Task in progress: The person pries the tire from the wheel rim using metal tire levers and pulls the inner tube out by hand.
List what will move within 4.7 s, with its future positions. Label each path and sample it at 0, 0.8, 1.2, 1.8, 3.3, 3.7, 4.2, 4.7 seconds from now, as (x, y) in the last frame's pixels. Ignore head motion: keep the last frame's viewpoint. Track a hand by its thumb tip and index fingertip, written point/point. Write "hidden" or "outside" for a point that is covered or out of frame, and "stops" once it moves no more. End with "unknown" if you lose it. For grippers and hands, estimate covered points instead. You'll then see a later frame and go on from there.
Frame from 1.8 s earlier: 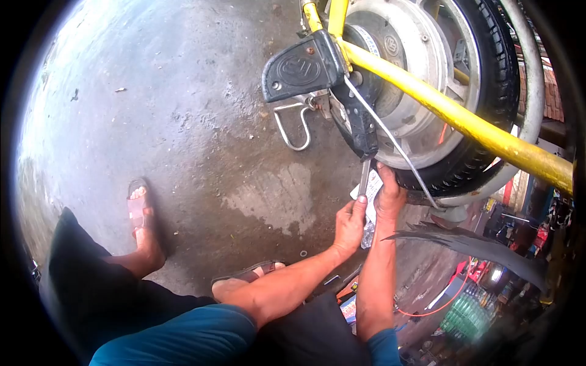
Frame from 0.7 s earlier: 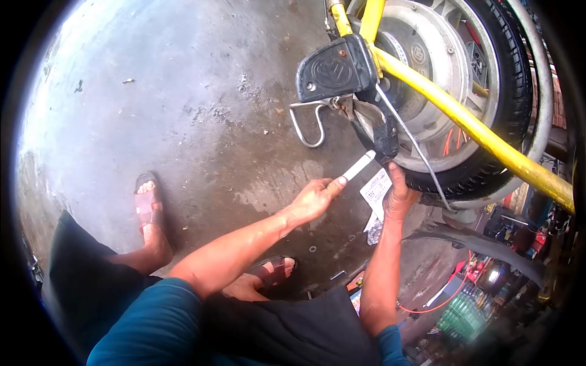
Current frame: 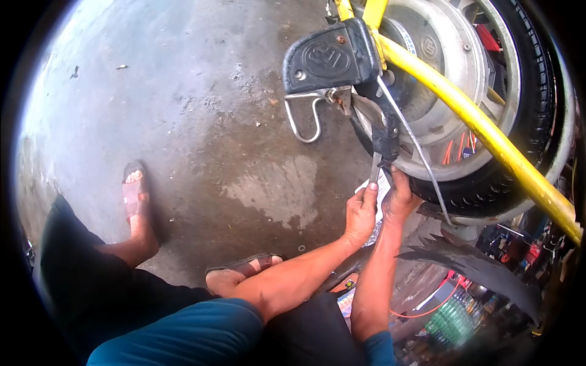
flat metal tire lever: (372, 192) (313, 167) (336, 181) (344, 185) (306, 181) (294, 152) (258, 106) (370, 183)
left hand: (372, 185)/(377, 194) (340, 158)/(317, 169) (347, 170)/(337, 186) (353, 175)/(346, 189) (277, 210)/(266, 216) (241, 155)/(246, 155) (281, 86)/(274, 99) (391, 232)/(391, 212)
right hand: (401, 165)/(392, 162) (389, 168)/(406, 155) (383, 163)/(407, 152) (389, 166)/(407, 151) (389, 161)/(393, 153) (389, 158)/(381, 161) (372, 158)/(388, 150) (369, 153)/(367, 152)

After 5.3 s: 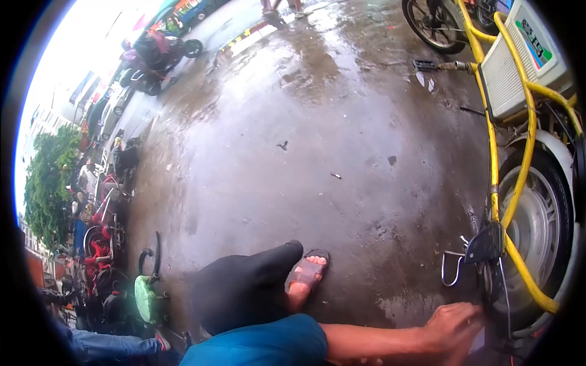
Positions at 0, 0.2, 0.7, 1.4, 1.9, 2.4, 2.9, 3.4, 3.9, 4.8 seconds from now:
flat metal tire lever: hidden hidden hidden (434, 330) (430, 334) (437, 321) (449, 324) (460, 326) (472, 326) (453, 324)
e-bike wheel with black tire and silver hub motor: (529, 236) (527, 235) (523, 227) (517, 230) (520, 228) (526, 237) (529, 244) stops
left hand: (477, 324)/(478, 311) (466, 328)/(467, 316) (466, 354)/(472, 341) (406, 365)/(405, 361) (408, 360)/(404, 359) (442, 320)/(434, 330) (456, 319)/(447, 331) (464, 323)/(457, 332) (477, 320)/(470, 333) (471, 310)/(463, 324)
right hand: (466, 304)/(466, 304) (467, 302)/(466, 301) (463, 300)/(465, 300) (455, 309)/(462, 305) (458, 311)/(459, 310) (484, 315)/(494, 314) (486, 309)/(498, 303) (490, 308)/(493, 303) (489, 310)/(494, 306) (488, 304)/(493, 300)

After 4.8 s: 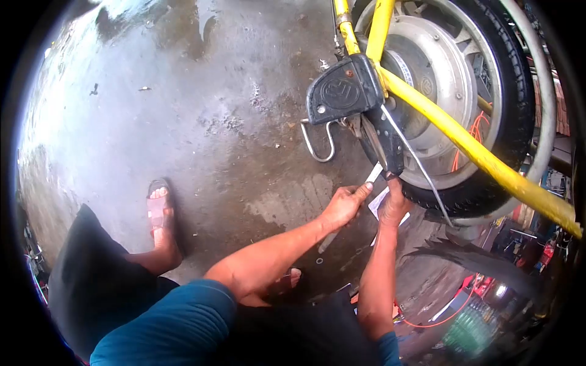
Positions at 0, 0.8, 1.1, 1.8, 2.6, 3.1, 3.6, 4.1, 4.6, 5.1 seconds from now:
flat metal tire lever: (353, 206) (347, 188) (319, 191) (304, 170) (380, 215) (353, 215) (329, 215) (407, 229) (334, 203) (345, 210)
left hand: (370, 184)/(368, 203) (375, 168)/(359, 197) (379, 166)/(351, 184) (282, 181)/(275, 160) (394, 256)/(385, 243) (317, 278)/(325, 270) (335, 216)/(341, 194) (422, 204)/(422, 206) (335, 219)/(327, 211) (342, 213)/(335, 229)
right hand: (392, 173)/(396, 165) (389, 181)/(401, 168) (394, 174)/(392, 168) (386, 177)/(403, 164) (385, 177)/(387, 174) (379, 180)/(393, 168) (382, 180)/(391, 169) (377, 198)/(385, 188) (386, 190)/(395, 180) (404, 181)/(402, 177)

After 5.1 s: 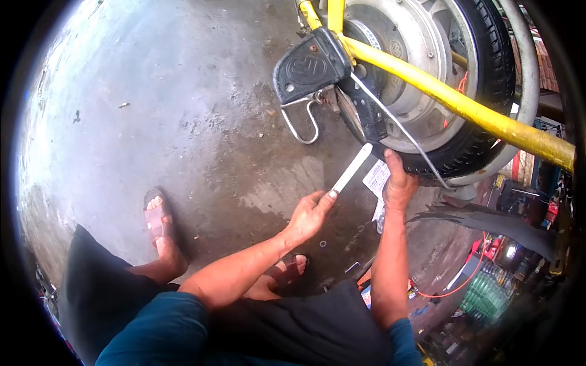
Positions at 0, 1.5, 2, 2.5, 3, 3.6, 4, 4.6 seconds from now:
flat metal tire lever: (337, 188) (312, 156) (392, 200) (356, 218) (395, 217) (371, 217) (341, 204) (342, 206)
e-bike wheel with black tire and silver hub motor: (407, 62) (403, 61) (406, 65) (405, 62) (404, 61) (394, 62) (394, 53) (390, 55)
left hand: (334, 191)/(331, 208) (319, 171)/(302, 167) (406, 163)/(411, 182) (376, 222)/(371, 224) (408, 164)/(413, 177) (383, 226)/(381, 224) (345, 169)/(376, 178) (349, 217)/(348, 208)
right hand: (391, 149)/(390, 146) (390, 156)/(395, 146) (381, 171)/(384, 162) (384, 166)/(387, 164) (384, 174)/(388, 167) (392, 170)/(394, 161) (391, 164)/(402, 151) (390, 161)/(395, 150)

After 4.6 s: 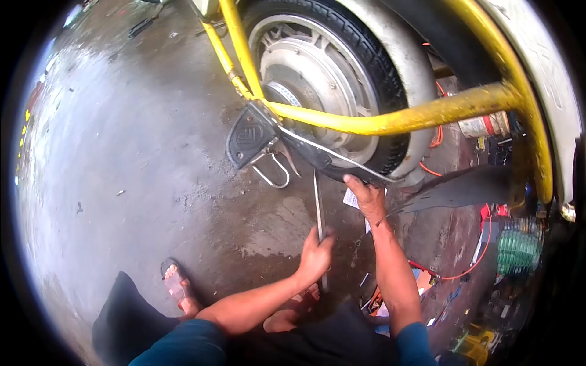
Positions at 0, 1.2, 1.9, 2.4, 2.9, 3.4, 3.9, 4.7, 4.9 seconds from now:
flat metal tire lever: (320, 229) (309, 243) stops
flat metal tire lever: (287, 157) (320, 173) (318, 202) (308, 220) (325, 216) (345, 208) (302, 208) (308, 209) (299, 222)
e-bike wheel with black tire and silver hub motor: (316, 91) (325, 96) (327, 95) (334, 93) (330, 90) (331, 84) (330, 89) stops
left hand: (330, 236)/(328, 229) (317, 166)/(300, 151) (330, 216)/(324, 213) (302, 231)/(305, 241) (321, 220)/(327, 245) (344, 214)/(354, 234) (305, 204)/(300, 235) (315, 223)/(314, 217) (302, 225)/(305, 231)
right hand: (346, 179)/(349, 167) (328, 180)/(326, 168) (314, 172)/(321, 160) (341, 169)/(350, 159) (346, 168)/(346, 158) (350, 168)/(348, 159) (338, 173)/(342, 161) (328, 177)/(333, 164) (335, 170)/(349, 155)

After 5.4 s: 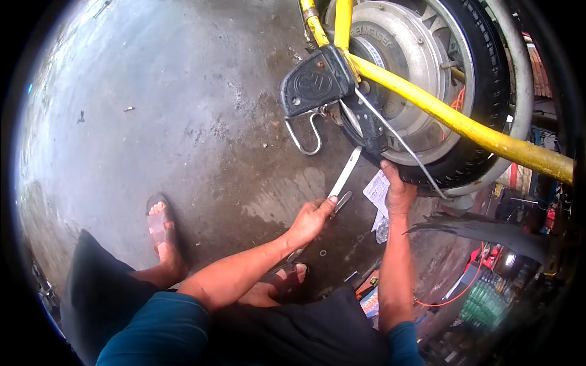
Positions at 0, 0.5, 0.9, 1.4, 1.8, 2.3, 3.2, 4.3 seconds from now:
flat metal tire lever: (332, 197) (339, 197) (337, 200) (343, 200) (351, 199) (361, 199) (373, 198) (305, 190)
left hand: (332, 197)/(332, 215) (338, 198)/(337, 218) (336, 201)/(334, 221) (342, 203)/(339, 223) (352, 199)/(350, 216) (362, 198)/(362, 215) (372, 198)/(376, 213) (349, 172)/(339, 191)
right hand: (383, 164)/(390, 155) (387, 164)/(391, 153) (387, 164)/(391, 155) (386, 163)/(389, 157) (388, 168)/(394, 160) (388, 168)/(395, 156) (389, 166)/(393, 157) (375, 173)/(380, 163)

